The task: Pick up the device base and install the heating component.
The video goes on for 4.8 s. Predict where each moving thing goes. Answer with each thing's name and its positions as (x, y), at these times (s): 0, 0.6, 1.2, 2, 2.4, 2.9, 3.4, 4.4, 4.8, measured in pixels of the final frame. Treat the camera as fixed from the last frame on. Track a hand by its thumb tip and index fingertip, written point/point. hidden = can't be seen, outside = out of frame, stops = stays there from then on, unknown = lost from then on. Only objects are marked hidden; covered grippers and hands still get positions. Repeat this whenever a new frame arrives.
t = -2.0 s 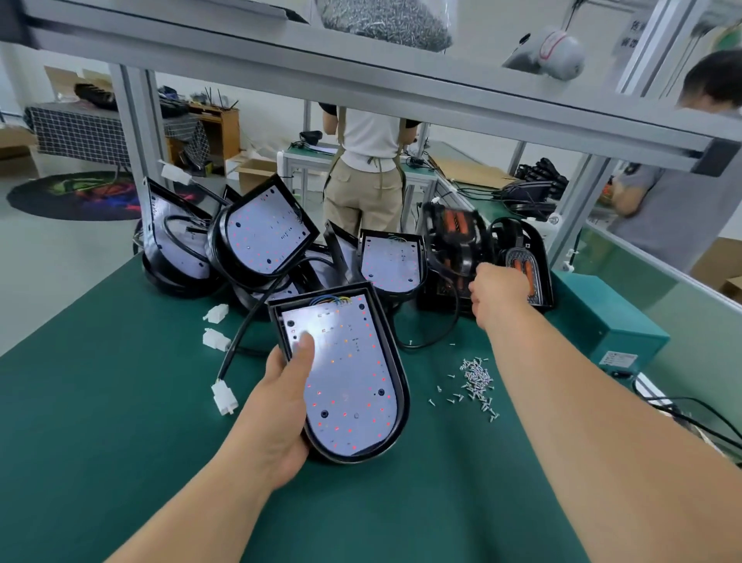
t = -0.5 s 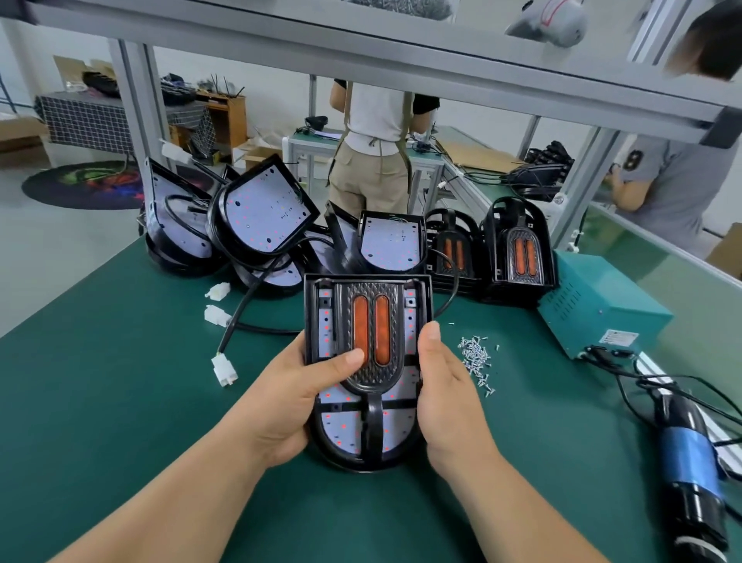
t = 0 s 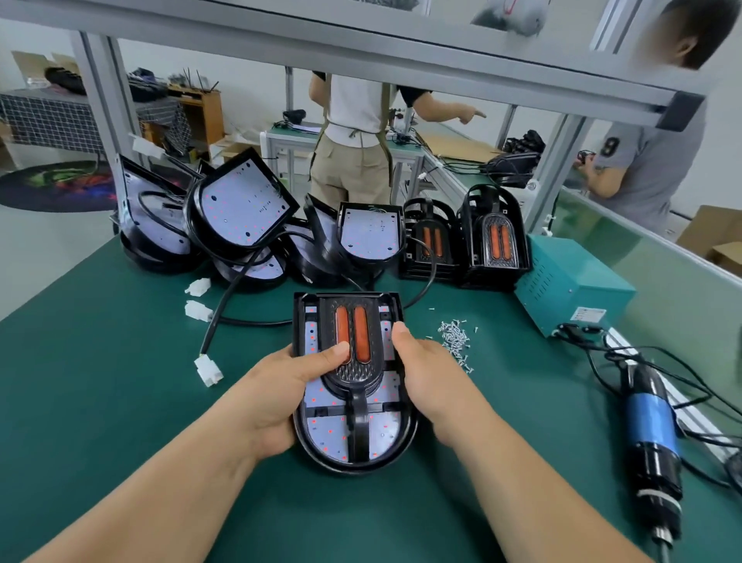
black device base with white LED board and cable: (354, 383) (375, 423) (379, 431) (373, 432) stops
black heating component frame with two orange strips: (354, 360) (379, 401) (384, 409) (380, 409) (380, 409) (380, 409) (380, 409) (380, 409) (386, 407)
blue and black electric screwdriver: (652, 430) (667, 440) (668, 401) (607, 320) (601, 325) (621, 324) (652, 333) (667, 335) (639, 319)
small silver screw: hidden hidden hidden hidden hidden hidden (470, 322) (483, 350) (455, 368)
left hand: (350, 356)/(359, 351) (379, 394)/(371, 382) (382, 399)/(358, 353) (427, 312)/(431, 321) (415, 341)/(409, 341) (426, 317)/(449, 321) (459, 315)/(474, 309) (487, 326)/(480, 320) (406, 382)/(372, 359)
right hand: (394, 319)/(374, 361) (629, 349)/(673, 407) (657, 398)/(633, 407) (610, 291)/(592, 287) (614, 297)/(581, 295) (620, 290)/(604, 299) (654, 297)/(630, 302) (668, 297)/(643, 300) (616, 280)/(600, 280)

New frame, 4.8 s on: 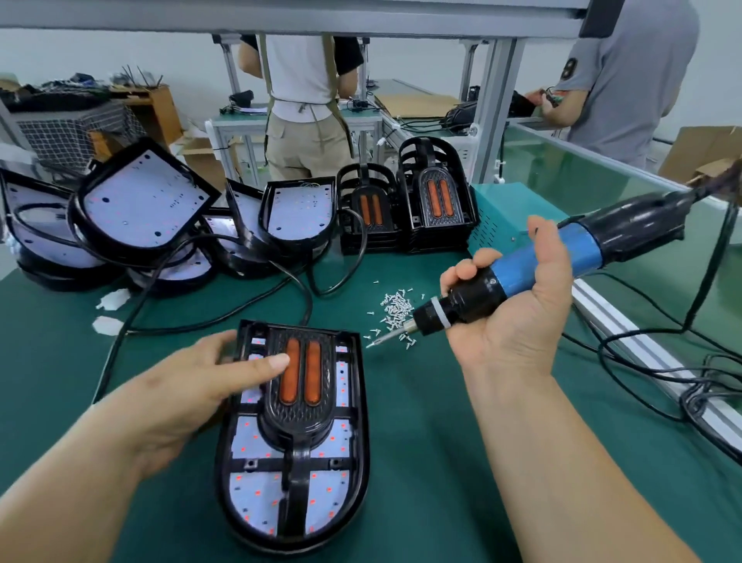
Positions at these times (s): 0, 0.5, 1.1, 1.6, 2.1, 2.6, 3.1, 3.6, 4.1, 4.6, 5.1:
black device base with white LED board and cable: (294, 432) (297, 430) (291, 428) (280, 425) (272, 433) (269, 408) (289, 382) stops
black heating component frame with two orange strips: (299, 400) (304, 401) (302, 402) (300, 398) (301, 399) (299, 375) (273, 341) stops
blue and black electric screwdriver: (539, 261) (467, 236) (457, 237) (443, 243) (436, 248) (488, 253) (534, 274) (522, 278) (547, 271) (541, 269) (541, 269)
small silver screw: (370, 346) (339, 354) (340, 356) (333, 357) (329, 362) hidden hidden hidden hidden hidden hidden
small silver screw: hidden hidden hidden hidden hidden hidden hidden hidden (380, 304) (387, 329) (384, 329)
left hand: (305, 373)/(294, 349) (296, 394)/(307, 367) (299, 395)/(306, 368) (306, 398)/(312, 373) (298, 390)/(307, 374) (297, 372)/(309, 359) (310, 269)/(298, 248) (371, 305)/(373, 308) (372, 308)/(381, 306) (376, 325)/(391, 335) (374, 326)/(387, 331)
right hand: (529, 219)/(508, 222) (434, 213)/(438, 212) (421, 213)/(428, 214) (401, 220)/(419, 216) (396, 228)/(411, 225) (474, 220)/(470, 220) (549, 236)/(522, 250) (537, 241)/(511, 254) (569, 236)/(535, 243) (564, 233)/(529, 238) (565, 233)/(529, 239)

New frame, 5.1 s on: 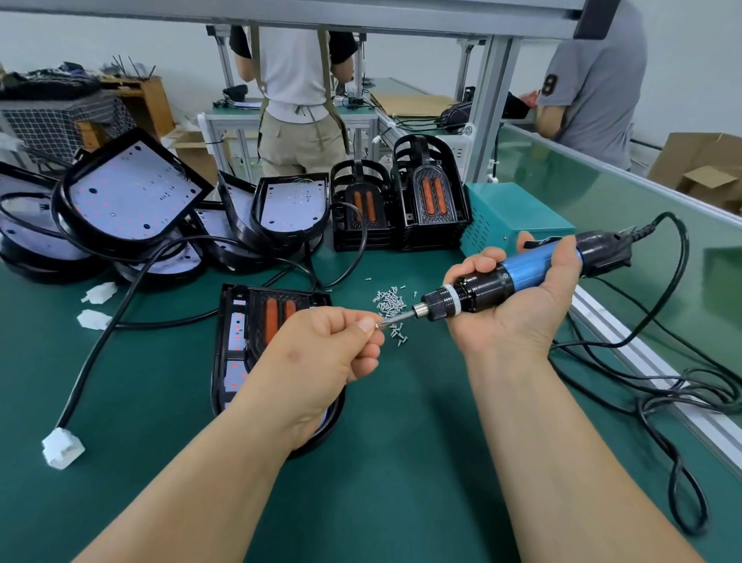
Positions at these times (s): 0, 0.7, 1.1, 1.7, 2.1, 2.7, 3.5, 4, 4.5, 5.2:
black device base with white LED board and cable: (253, 362) (253, 362) (253, 362) (277, 369) (275, 369) (275, 370) (275, 373) (276, 374) (281, 375) (282, 371)
black heating component frame with two orange strips: (263, 335) (263, 335) (263, 335) (274, 345) (271, 344) (270, 343) (266, 338) (266, 339) (272, 339) (281, 350)
blue and black electric screwdriver: (533, 267) (545, 256) (535, 263) (413, 248) (388, 253) (352, 260) (348, 247) (344, 248) (351, 253) (419, 263)
small silver screw: (377, 325) (379, 326) (369, 331) (264, 378) (252, 384) (223, 396) (227, 398) (226, 398) (231, 401) hidden
left hand: (367, 321)/(379, 326) (371, 322)/(381, 326) (250, 278)/(231, 234) (275, 344)/(272, 332) (275, 345)/(272, 330) (275, 344)/(270, 328) (279, 349)/(270, 332) (280, 351)/(271, 334) (281, 354)/(275, 338) (279, 348)/(274, 331)
right hand: (558, 232)/(522, 237) (565, 220)/(534, 226) (557, 227)/(523, 235) (416, 218)/(391, 213) (384, 224)/(355, 226) (357, 219)/(324, 234) (321, 218)/(309, 225) (316, 215)/(310, 228) (327, 217)/(316, 229) (406, 224)/(396, 241)

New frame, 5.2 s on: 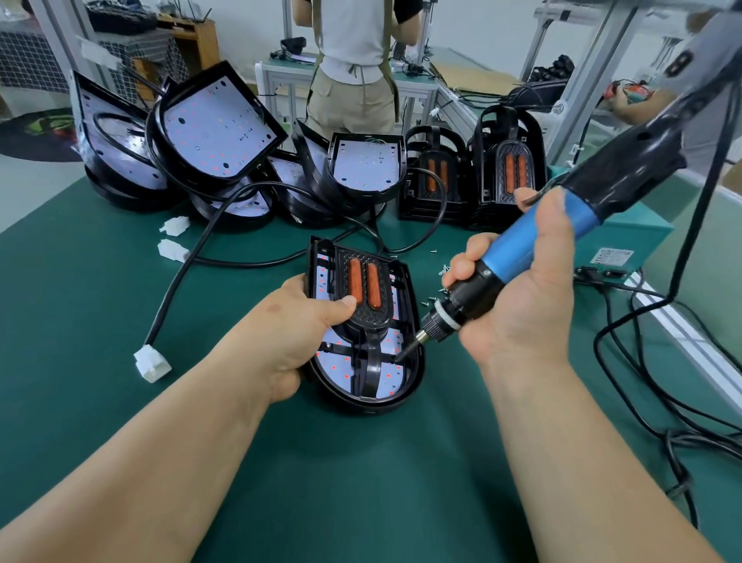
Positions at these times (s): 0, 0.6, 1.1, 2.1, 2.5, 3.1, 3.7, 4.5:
black device base with white LED board and cable: (364, 326) (365, 326) (365, 328) (365, 326) (366, 327) (366, 328) (373, 339) (369, 330)
blue and black electric screwdriver: (533, 236) (535, 237) (534, 235) (536, 237) (536, 238) (539, 238) (552, 235) (495, 274)
left hand: (353, 304)/(346, 287) (355, 303)/(347, 288) (355, 305)/(346, 289) (355, 303)/(349, 290) (355, 303)/(347, 288) (357, 305)/(348, 288) (361, 316)/(308, 261) (358, 307)/(343, 287)
right hand: (535, 190)/(507, 210) (542, 195)/(512, 214) (539, 196)/(511, 216) (541, 197)/(516, 210) (539, 198)/(515, 211) (548, 195)/(517, 215) (560, 197)/(528, 212) (479, 258)/(479, 277)

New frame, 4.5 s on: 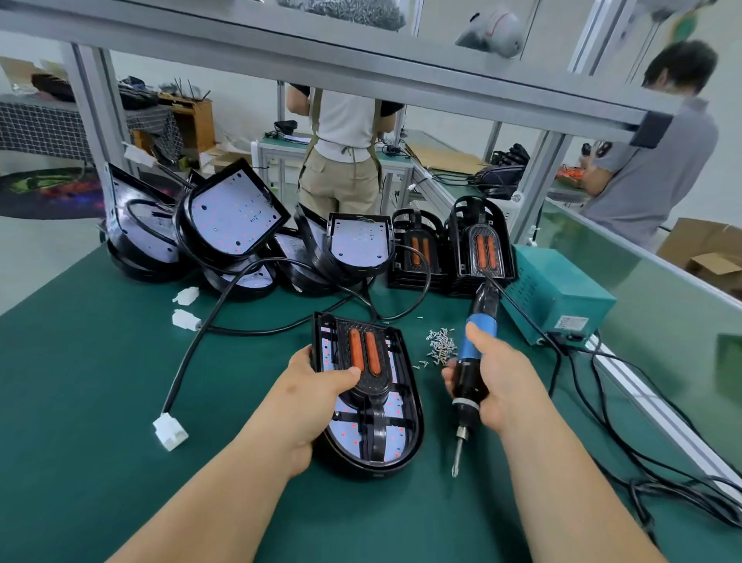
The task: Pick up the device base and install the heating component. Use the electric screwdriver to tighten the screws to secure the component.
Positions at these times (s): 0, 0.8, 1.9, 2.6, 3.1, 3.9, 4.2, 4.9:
black device base with white LED board and cable: (369, 394) (365, 395) (354, 388) (354, 389) (348, 391) (349, 393) (350, 388) (282, 333)
black heating component frame with two orange strips: (368, 374) (366, 373) (358, 359) (355, 365) (352, 371) (353, 370) (354, 367) (276, 318)
blue and black electric screwdriver: (477, 342) (488, 354) (502, 364) stops
left hand: (359, 372)/(344, 354) (357, 374)/(340, 356) (243, 310)/(252, 298) (344, 309)/(364, 335) (303, 276)/(299, 282) (263, 274)/(263, 292) (260, 350)/(276, 336) (263, 319)/(296, 325)
right hand: (461, 326)/(463, 343) (476, 370)/(495, 360) (337, 362)/(350, 324) (360, 352)/(365, 323) (377, 343)/(366, 332) (377, 344)/(363, 338) (375, 342)/(364, 342) (362, 363)/(352, 329)

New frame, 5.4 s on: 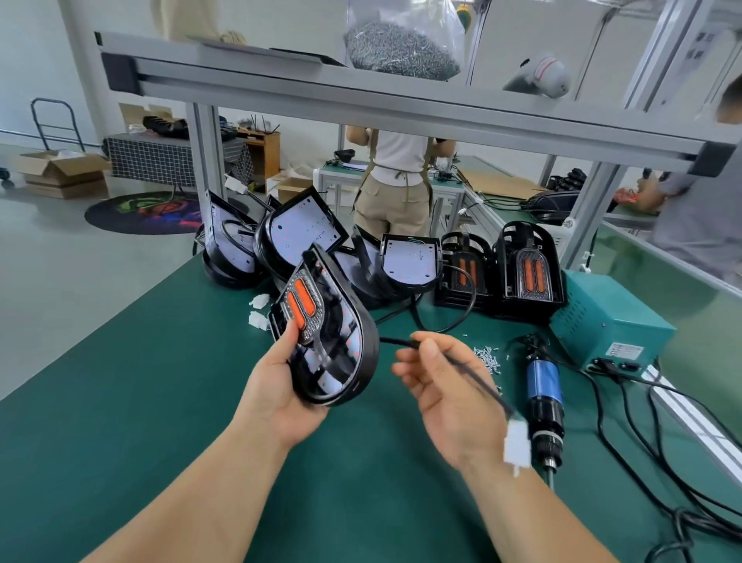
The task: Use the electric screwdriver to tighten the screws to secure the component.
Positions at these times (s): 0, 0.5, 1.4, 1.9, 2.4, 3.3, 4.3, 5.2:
black device base with white LED board and cable: (323, 327) (403, 400) (382, 374) (488, 359) outside outside outside hidden
black heating component frame with two orange strips: (313, 316) (402, 378) (385, 356) (497, 340) outside outside outside hidden
left hand: (304, 316)/(340, 320) (385, 374)/(399, 360) (367, 348)/(363, 331) (447, 319)/(478, 311) outside outside (740, 353)/outside (328, 294)/(332, 288)
right hand: (415, 347)/(408, 341) (408, 373)/(385, 367) (438, 327)/(393, 365) (548, 323)/(539, 385) outside unknown

